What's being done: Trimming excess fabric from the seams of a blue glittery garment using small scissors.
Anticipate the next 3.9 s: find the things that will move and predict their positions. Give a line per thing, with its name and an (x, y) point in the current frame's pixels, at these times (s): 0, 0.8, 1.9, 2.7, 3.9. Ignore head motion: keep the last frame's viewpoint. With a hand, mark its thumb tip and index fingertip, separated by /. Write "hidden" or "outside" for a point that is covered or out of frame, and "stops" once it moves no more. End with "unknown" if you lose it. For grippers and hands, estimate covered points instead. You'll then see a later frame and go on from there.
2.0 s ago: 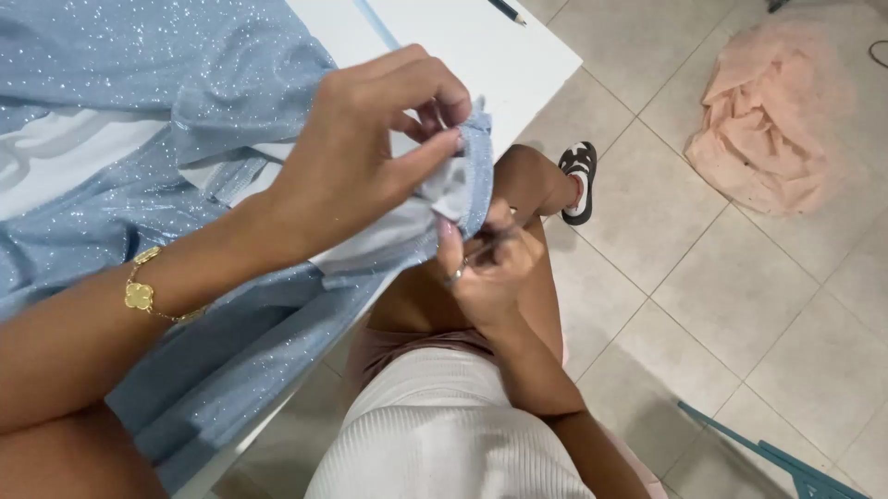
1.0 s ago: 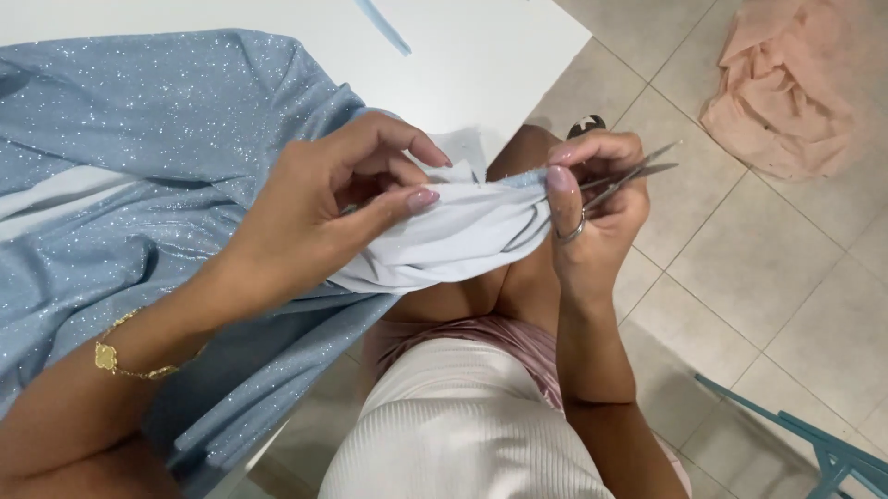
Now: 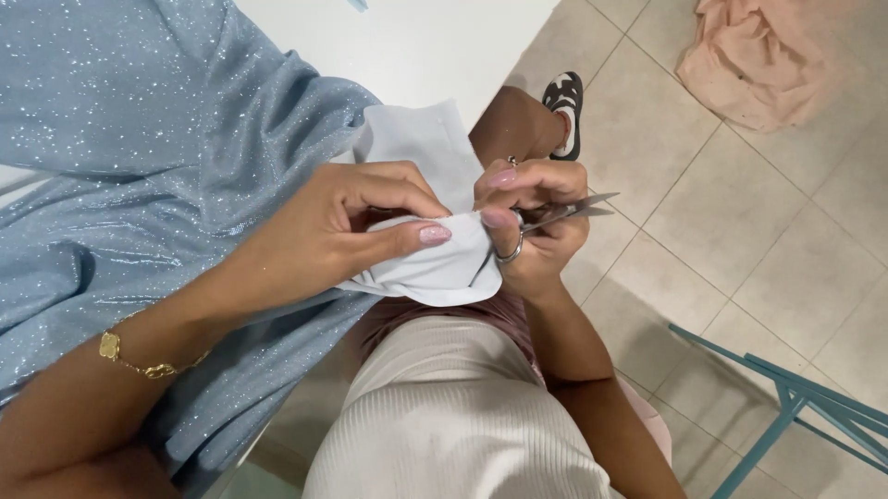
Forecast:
blue glittery garment with pale lining: (208, 187) (234, 187) (245, 180) (230, 188) (212, 207)
small metal scissors: (552, 216) (582, 250) (558, 264) (557, 255) (522, 239)
left hand: (444, 233)/(460, 241) (438, 210)/(451, 224) (431, 199)/(465, 215) (441, 215)/(454, 245) (446, 233)/(446, 228)
right hand: (491, 206)/(506, 186) (516, 208)/(547, 220) (466, 222)/(513, 225) (519, 221)/(514, 244) (453, 246)/(480, 200)

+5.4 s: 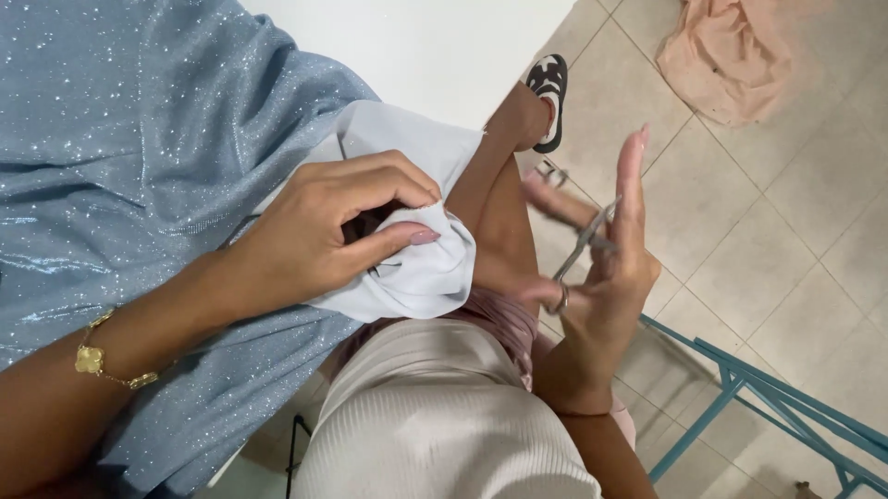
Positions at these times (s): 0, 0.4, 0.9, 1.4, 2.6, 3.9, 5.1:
blue glittery garment with pale lining: (208, 187) (213, 181) (223, 181) (227, 188) stops
small metal scissors: (583, 245) (458, 280) (454, 275) (457, 271) (452, 269) (446, 264) (453, 264)
left hand: (432, 238)/(434, 219) (417, 223)/(440, 216) (410, 217)/(438, 209) (414, 216)/(436, 208) stops
right hand: (518, 300)/(641, 148) (460, 349)/(425, 273) (453, 340)/(415, 260) (454, 325)/(415, 259) (430, 320)/(414, 254) (409, 304)/(416, 262) (428, 315)/(420, 256)

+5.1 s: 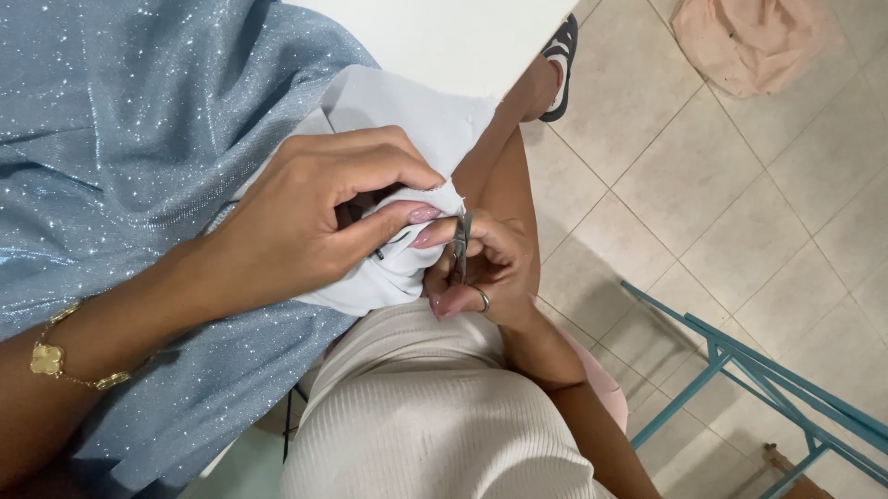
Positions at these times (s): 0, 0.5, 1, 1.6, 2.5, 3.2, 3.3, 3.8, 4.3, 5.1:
blue glittery garment with pale lining: (201, 173) (203, 174) (198, 178) (200, 177) (198, 179) (195, 180) (194, 180) (191, 184) stops
right hand: (434, 309)/(424, 243) (439, 308)/(420, 246) (437, 306)/(419, 240) (436, 306)/(419, 241) (438, 309)/(422, 245) (438, 307)/(420, 245) (440, 307)/(420, 244) (432, 291)/(428, 240) (442, 313)/(421, 247) (431, 293)/(423, 239)

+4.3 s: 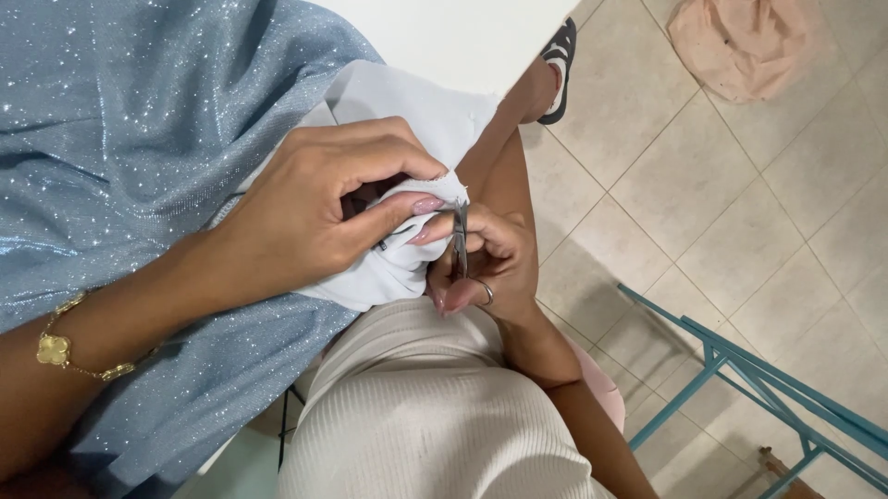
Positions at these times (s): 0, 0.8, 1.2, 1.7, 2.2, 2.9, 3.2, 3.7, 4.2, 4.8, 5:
blue glittery garment with pale lining: (201, 173) (197, 173) (199, 173) (194, 175) (195, 175) (196, 172) (194, 171) (195, 180) (50, 186) (231, 355) (259, 359)
small metal scissors: (461, 245) (461, 240) (457, 244) (455, 242) (455, 247) (471, 254) (568, 254) (585, 202) (596, 266) (525, 283) (553, 286)
left hand: (427, 197)/(441, 185) (428, 196)/(442, 189) (428, 196)/(439, 185) (434, 199)/(441, 187) (432, 206)/(440, 201) (429, 204)/(441, 199) (438, 212)/(456, 197) (436, 217)/(465, 208) (387, 219)/(447, 238) (464, 343)/(449, 334) (494, 355)/(472, 357)
right hand: (446, 306)/(426, 241) (435, 286)/(427, 234) (437, 299)/(422, 243) (439, 301)/(422, 242) (441, 307)/(423, 246) (439, 309)/(434, 252) (490, 223)/(504, 208) (521, 213)/(538, 130) (510, 285)/(525, 264) (477, 338)/(499, 280) (495, 326)/(510, 285)

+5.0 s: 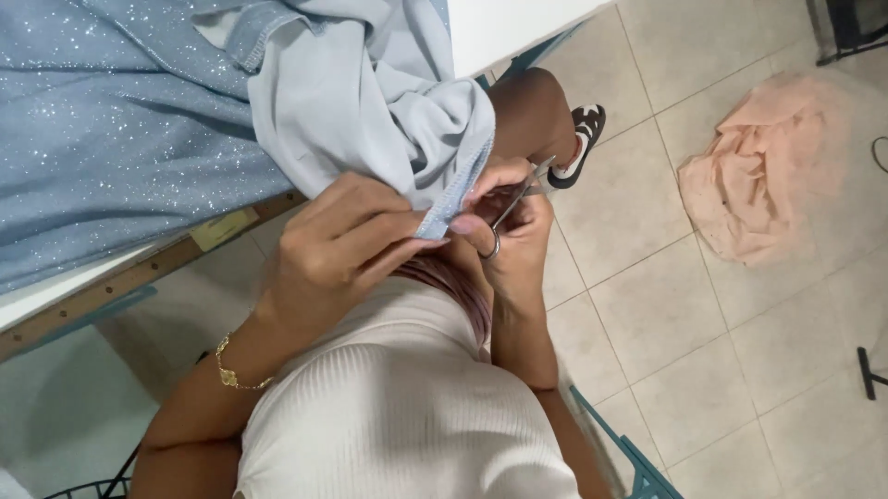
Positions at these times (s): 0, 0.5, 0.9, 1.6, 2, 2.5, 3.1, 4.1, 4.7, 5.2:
blue glittery garment with pale lining: (236, 118) (262, 105) (243, 99) (259, 103) (293, 107) (313, 92) (302, 93) stops
small metal scissors: (515, 202) (533, 192) (507, 207) (526, 209) (570, 229) (468, 257) (470, 256) (522, 233) (534, 230) (536, 230)
left hand: (441, 236)/(420, 225) (369, 205)/(378, 206) (446, 219)/(410, 190) (413, 199)/(417, 204) (452, 210)/(444, 214) (448, 202)/(443, 209) (447, 208)/(443, 214) (446, 206)/(437, 206) (462, 223)/(437, 216) (447, 204)/(444, 199)
right hand: (451, 217)/(477, 197) (469, 183)/(491, 160) (447, 189)/(461, 187) (459, 195)/(478, 187) (500, 208)/(532, 187) (423, 282)/(478, 257) (425, 281)/(466, 258) (459, 207)/(472, 197) (471, 210)/(477, 206) (476, 207)/(480, 203)

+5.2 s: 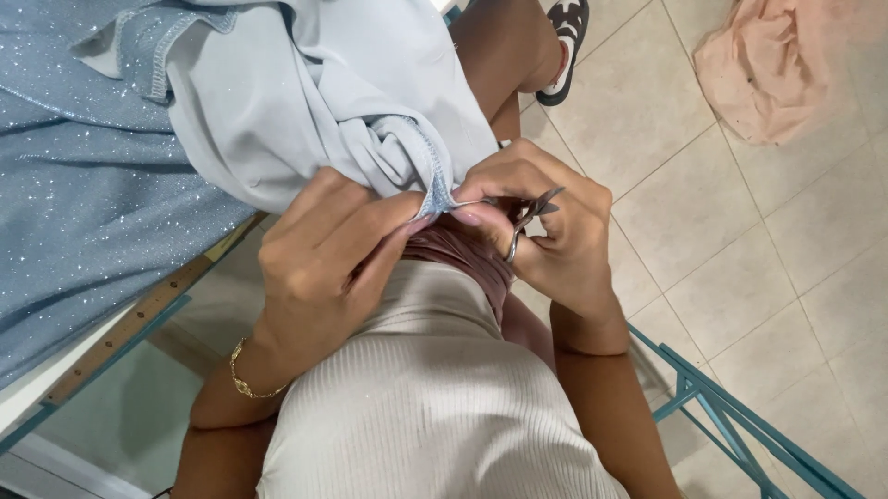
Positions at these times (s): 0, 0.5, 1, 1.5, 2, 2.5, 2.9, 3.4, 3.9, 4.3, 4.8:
blue glittery garment with pale lining: (215, 125) (220, 120) (224, 121) (222, 123) (221, 124) (218, 125) (216, 126) (211, 123) (215, 119) (192, 108) (134, 76)
small metal scissors: (530, 215) (465, 276) (455, 252) (456, 251) (456, 250) (457, 251) (545, 240) (535, 221) (514, 258) (528, 194) (543, 189)
left hand: (423, 206)/(417, 202) (423, 208)/(417, 218) (417, 206)/(418, 216) (416, 205)/(415, 220) (417, 206)/(416, 221) (420, 209)/(418, 221) (421, 211)/(415, 222) (413, 218)/(415, 214) (419, 214)/(421, 212) (409, 192)/(423, 166) (464, 113)/(464, 146)
right hand: (457, 202)/(461, 196) (414, 320)/(455, 268) (411, 294)/(457, 257) (413, 292)/(458, 256) (412, 290)/(461, 256) (410, 288)/(467, 261) (453, 237)/(477, 186) (452, 200)/(471, 191) (439, 285)/(456, 235) (470, 189)/(482, 175) (457, 202)/(479, 142)

